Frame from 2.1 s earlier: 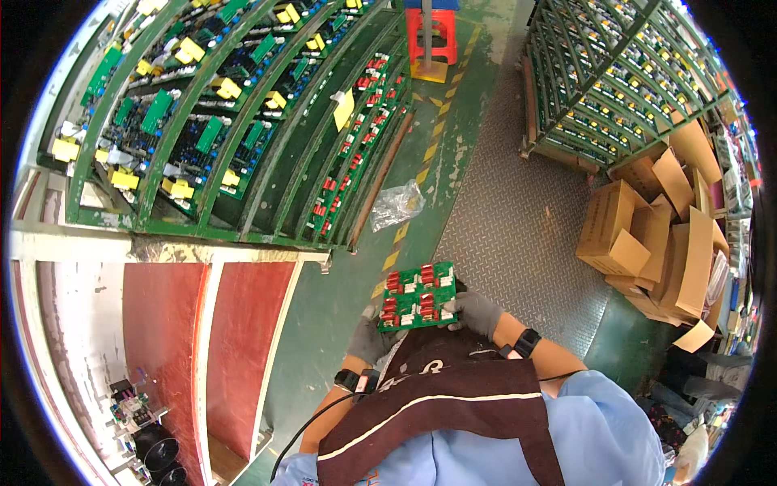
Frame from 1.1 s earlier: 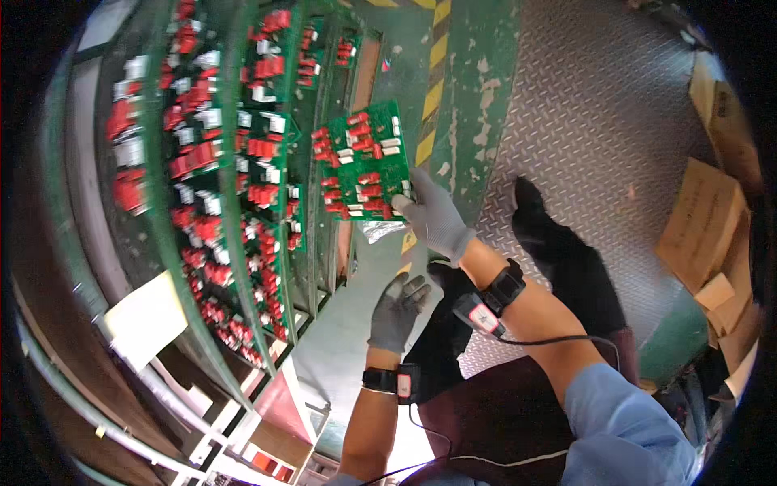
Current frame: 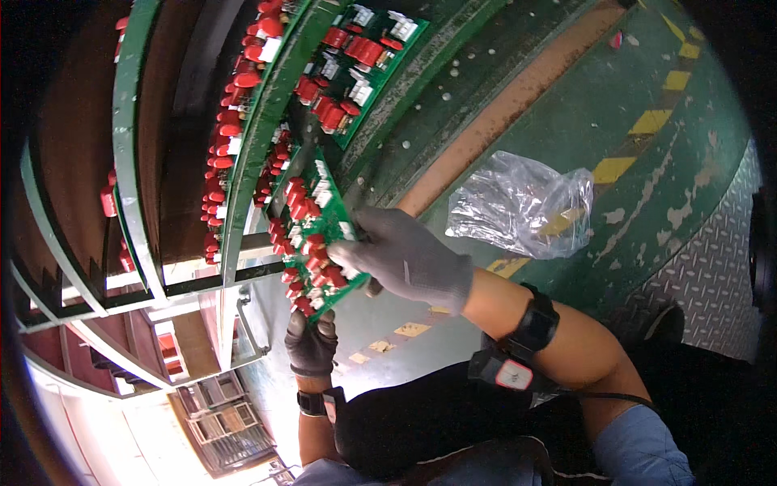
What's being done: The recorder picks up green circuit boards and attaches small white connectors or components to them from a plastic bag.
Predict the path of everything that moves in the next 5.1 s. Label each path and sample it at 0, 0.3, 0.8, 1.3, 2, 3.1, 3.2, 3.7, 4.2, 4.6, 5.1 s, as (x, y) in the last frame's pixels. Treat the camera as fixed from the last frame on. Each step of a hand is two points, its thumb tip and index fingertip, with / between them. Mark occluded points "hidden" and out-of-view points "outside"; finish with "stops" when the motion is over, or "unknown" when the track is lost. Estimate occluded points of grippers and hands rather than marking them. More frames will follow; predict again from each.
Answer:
green circuit board with red capacitors: (313, 237) (303, 226) (283, 244) (302, 205) (300, 194) stops
large clear plastic bag of components: (520, 207) (520, 207) (520, 207) (520, 207) (520, 207) (562, 203) (554, 205) (550, 201) (545, 206) (551, 207) (544, 211)
left hand: (292, 315)/(305, 289) (285, 294)/(299, 271) (311, 301)/(317, 269) (288, 282)/(295, 266) (356, 276)/(370, 252) (557, 297)/(574, 238) (547, 278)/(550, 215) (541, 254)/(543, 212) (548, 260)/(554, 259) (554, 262)/(556, 266) (560, 268)/(562, 272)
right hand: (337, 247)/(347, 254) (332, 223)/(334, 233) (370, 250)/(375, 264) (408, 248)/(409, 264) (613, 204)/(624, 187) (581, 218)/(584, 194) (581, 221)/(584, 198) (590, 233)/(585, 236) (575, 258)/(568, 262) (580, 261)/(571, 268) (601, 259)/(593, 263)

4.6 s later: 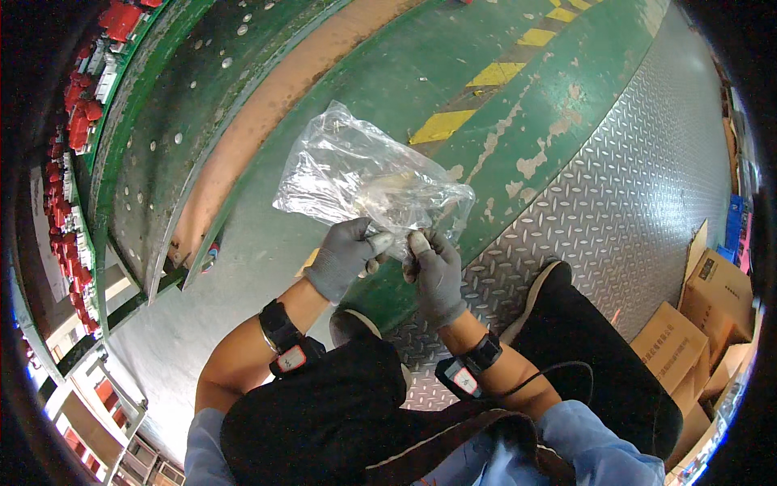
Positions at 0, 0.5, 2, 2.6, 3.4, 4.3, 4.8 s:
large clear plastic bag of components: (370, 180) (364, 184) (366, 176) (368, 175) (386, 177) (391, 182) (391, 182)
left hand: (386, 238)/(389, 241) (395, 243)/(398, 246) (378, 231)/(381, 228) (381, 235)/(385, 235) (289, 216)/(294, 218) (128, 188)/(125, 174) (99, 169)/(101, 170)
right hand: (418, 231)/(409, 239) (444, 222)/(433, 227) (435, 215)/(439, 194) (450, 210)/(451, 202) (515, 218)/(512, 208) (555, 199)/(563, 179) (577, 193)/(598, 170)

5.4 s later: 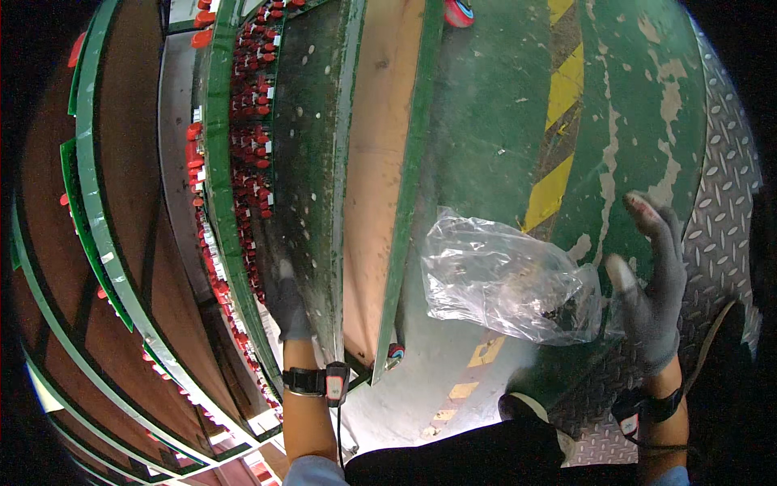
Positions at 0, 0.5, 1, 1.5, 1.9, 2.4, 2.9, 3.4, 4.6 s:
green circuit board with red capacitors: hidden hidden (281, 213) (342, 291) (366, 318) (459, 377) (469, 369) (465, 366) (436, 358)
large clear plastic bag of components: (510, 279) (510, 279) (510, 279) (510, 279) (510, 279) (498, 287) (522, 258) (520, 261) (372, 390)
left hand: (286, 261)/(270, 245) (279, 190)/(266, 186) (301, 249)/(291, 243) (382, 344)/(354, 336) (336, 380)/(362, 335) (428, 404)/(441, 372) (441, 397)/(452, 369) (438, 392)/(447, 361) (431, 389)/(435, 355)
right hand: (618, 265)/(638, 201) (635, 295)/(644, 256) (601, 317)/(607, 284) (401, 283)/(399, 261) (410, 312)/(407, 283) (585, 308)/(579, 299) (557, 283)/(548, 263) (557, 272)/(560, 267) (469, 376)/(477, 373)

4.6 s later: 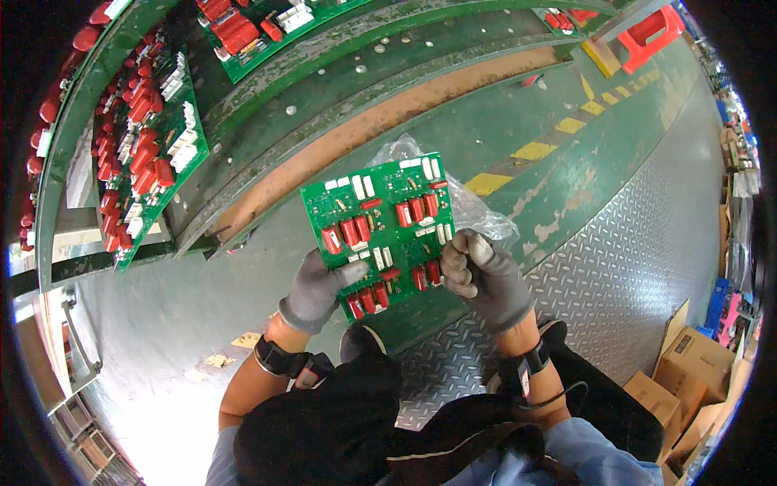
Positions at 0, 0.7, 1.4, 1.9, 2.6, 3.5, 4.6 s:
green circuit board with red capacitors: (381, 234) (400, 237) (386, 230) (392, 225) (380, 225) (370, 225) (373, 236)
left hand: (361, 267)/(370, 235) (382, 273)/(391, 259) (381, 280)/(381, 271) (380, 279)/(381, 269) (374, 272)/(375, 256) (340, 265)/(341, 229) (345, 280)/(348, 255)
right hand: (483, 237)/(457, 250) (414, 228)/(425, 226) (404, 231)/(422, 231) (412, 239)/(421, 229) (410, 225)/(417, 224) (500, 207)/(480, 195) (457, 213)/(454, 211)

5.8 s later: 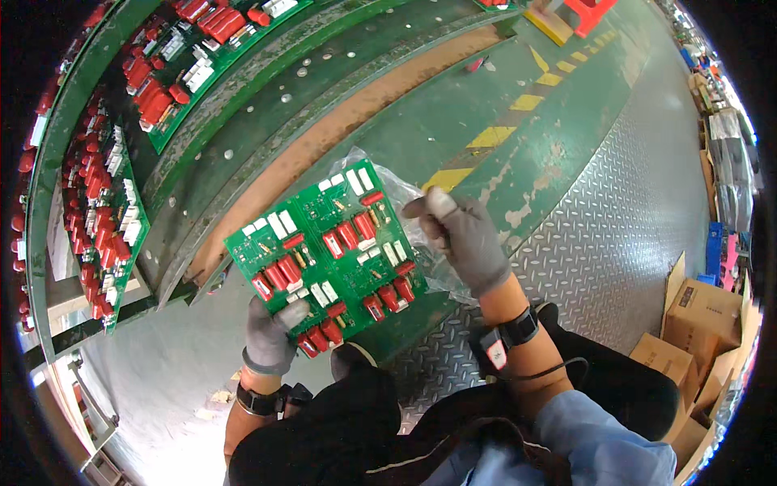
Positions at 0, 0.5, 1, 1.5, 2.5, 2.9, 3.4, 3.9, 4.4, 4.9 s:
green circuit board with red capacitors: (327, 256) (323, 248) (313, 238) (309, 213) (298, 209) (299, 207) (302, 211) (298, 218) stops
left hand: (304, 310)/(296, 270) (296, 290)/(297, 255) (302, 275)/(300, 244) (306, 272)/(303, 245) (296, 274)/(287, 246) (290, 270)/(287, 243) (293, 270)/(283, 238) (280, 272)/(273, 239) (279, 280)/(267, 244) (285, 285)/(272, 249)
right hand: (428, 200)/(417, 222) (447, 200)/(420, 200) (376, 282)/(377, 277) (356, 274)/(369, 264) (352, 268)/(362, 260) (359, 275)/(358, 258) (381, 264)/(384, 253) (442, 245)/(424, 223) (434, 225)/(437, 202) (410, 227)/(417, 188)

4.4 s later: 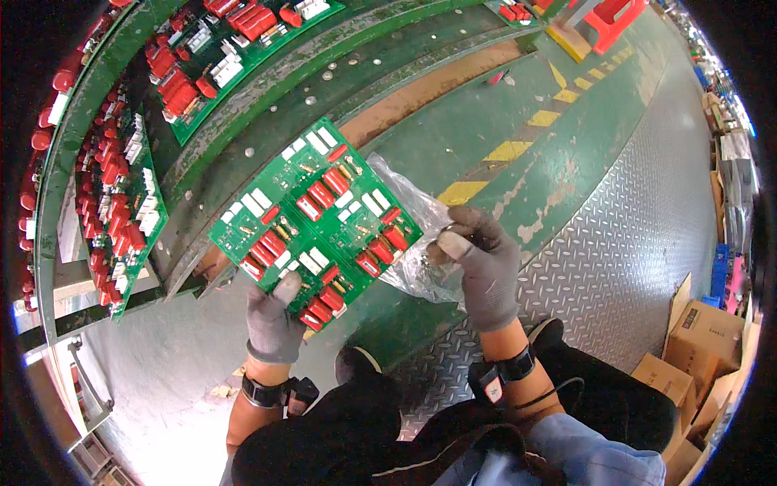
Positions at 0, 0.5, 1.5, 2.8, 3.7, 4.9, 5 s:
green circuit board with red capacitors: (316, 226) (316, 223) (317, 232) (322, 271) (448, 202) hidden hidden
left hand: (295, 279)/(284, 243) (300, 284)/(289, 248) (303, 300)/(296, 261) (309, 336)/(316, 291) (356, 319)/(349, 233) unknown
right hand: (450, 236)/(453, 214) (426, 237)/(436, 199) (425, 240)/(424, 196) (415, 277)/(414, 276) (545, 284)/(527, 264) unknown

